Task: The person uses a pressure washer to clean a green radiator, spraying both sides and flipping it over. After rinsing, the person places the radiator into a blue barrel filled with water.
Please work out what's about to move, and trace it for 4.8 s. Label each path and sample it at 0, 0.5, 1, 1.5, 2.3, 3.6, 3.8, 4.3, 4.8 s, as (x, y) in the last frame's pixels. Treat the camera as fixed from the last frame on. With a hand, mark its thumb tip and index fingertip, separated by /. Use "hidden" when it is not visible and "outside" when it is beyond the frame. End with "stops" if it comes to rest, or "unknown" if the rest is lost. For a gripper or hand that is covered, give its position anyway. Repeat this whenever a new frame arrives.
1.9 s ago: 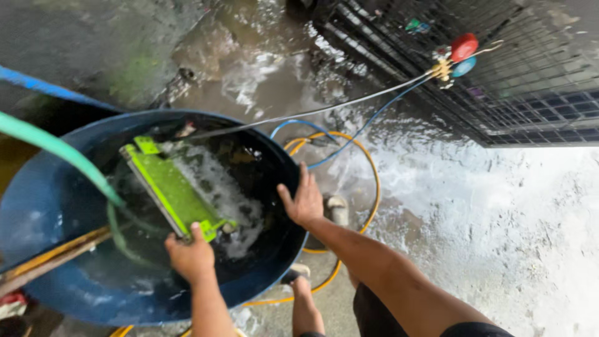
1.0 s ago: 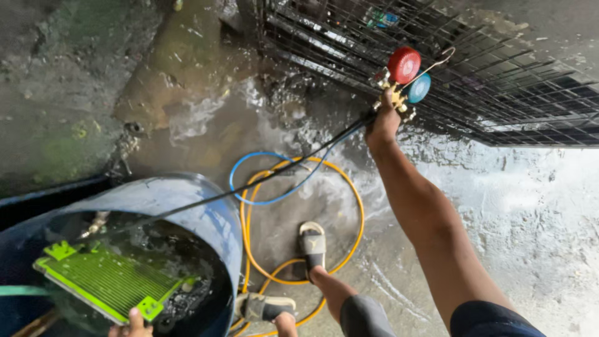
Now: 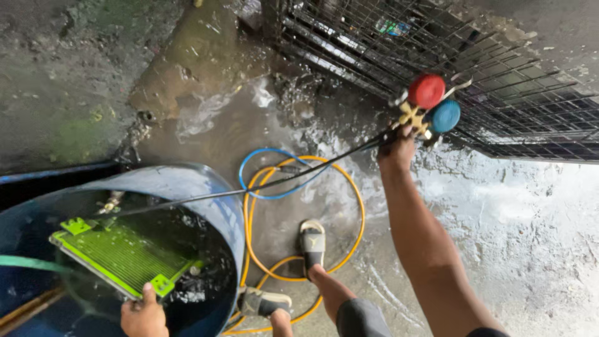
green radiator: (124, 257) (152, 250) (159, 239) (158, 232) (106, 275) stops
red and blue manifold gauge set: (424, 110) (410, 158) (290, 204) (181, 253) outside outside outside outside outside
left hand: (148, 279)/(139, 289) (166, 273)/(158, 280) (176, 264)/(147, 278) (161, 255)/(147, 263) outside (204, 324)/(199, 324) (199, 331)/(190, 328) (226, 331)/(216, 320) (242, 311)/(234, 301)
right hand: (416, 114)/(409, 108) (416, 167)/(408, 168) (355, 190)/(347, 190) (285, 220)/(278, 214) outside (223, 335)/(217, 324) (225, 326)/(229, 315) (195, 273)/(195, 271) (217, 278)/(215, 272)

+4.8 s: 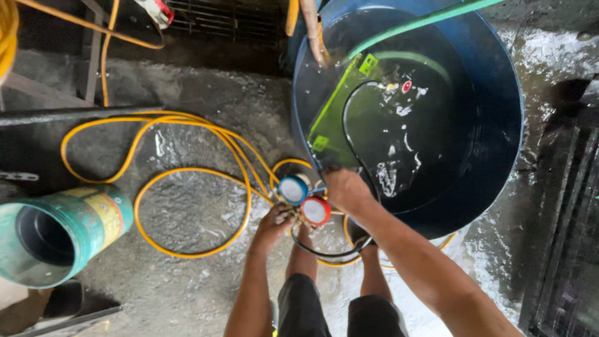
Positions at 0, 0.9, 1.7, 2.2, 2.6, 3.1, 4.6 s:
green radiator: (348, 105) (348, 105) (361, 104) (343, 112) (359, 119) (376, 118) (376, 120)
red and blue manifold gauge set: (301, 204) (362, 154) stops
left hand: (294, 216)/(290, 202) (356, 153)/(347, 158) (341, 159)/(328, 148) (326, 166)/(317, 164) (315, 165)/(315, 161) (311, 164)/(311, 161) (310, 159)/(310, 158)
right hand: (330, 184)/(329, 178) (452, 161)/(493, 135) (441, 158)/(466, 155) (441, 153)/(466, 156) (438, 152)/(462, 155) (447, 155)/(458, 153) (453, 159)/(459, 156)

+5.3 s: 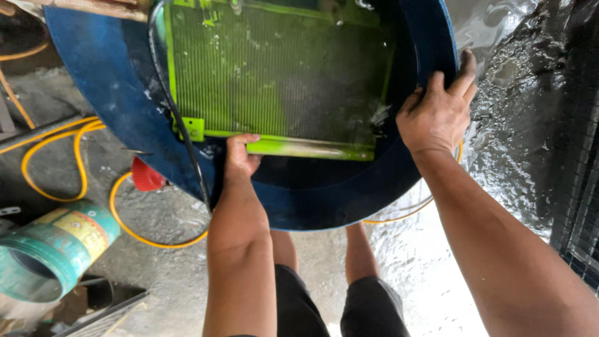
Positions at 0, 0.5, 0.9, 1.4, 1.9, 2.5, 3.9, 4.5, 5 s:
left hand: (256, 132)/(258, 131) (257, 134)/(257, 132) (257, 133)/(259, 131) (257, 133)/(261, 129) (258, 129)/(261, 127) (259, 128)/(261, 126) (261, 129)/(262, 128) (273, 124)/(278, 121) (276, 124)/(280, 120)
right hand: (422, 94)/(432, 86) (423, 95)/(433, 89) (426, 95)/(434, 89) (426, 95)/(434, 90) (427, 96)/(434, 90) (428, 97)/(433, 90) (429, 100)/(438, 91) (444, 100)/(457, 93) (446, 99)/(469, 86)

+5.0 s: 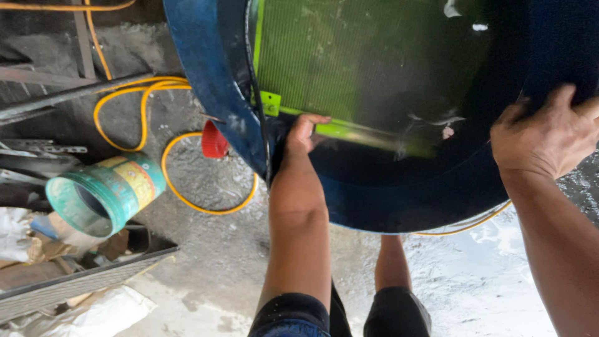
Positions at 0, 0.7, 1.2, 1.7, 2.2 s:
green radiator: (354, 67) (353, 65) (345, 64) (341, 64) (330, 43)
left hand: (330, 114)/(335, 111) (331, 114)/(335, 113) (327, 118)/(330, 116) (325, 118)/(326, 112) (346, 98)/(336, 97)
right hand: (532, 119)/(565, 109) (535, 121)/(564, 116) (530, 126)/(551, 120) (511, 124)/(532, 122) (515, 95)/(549, 88)

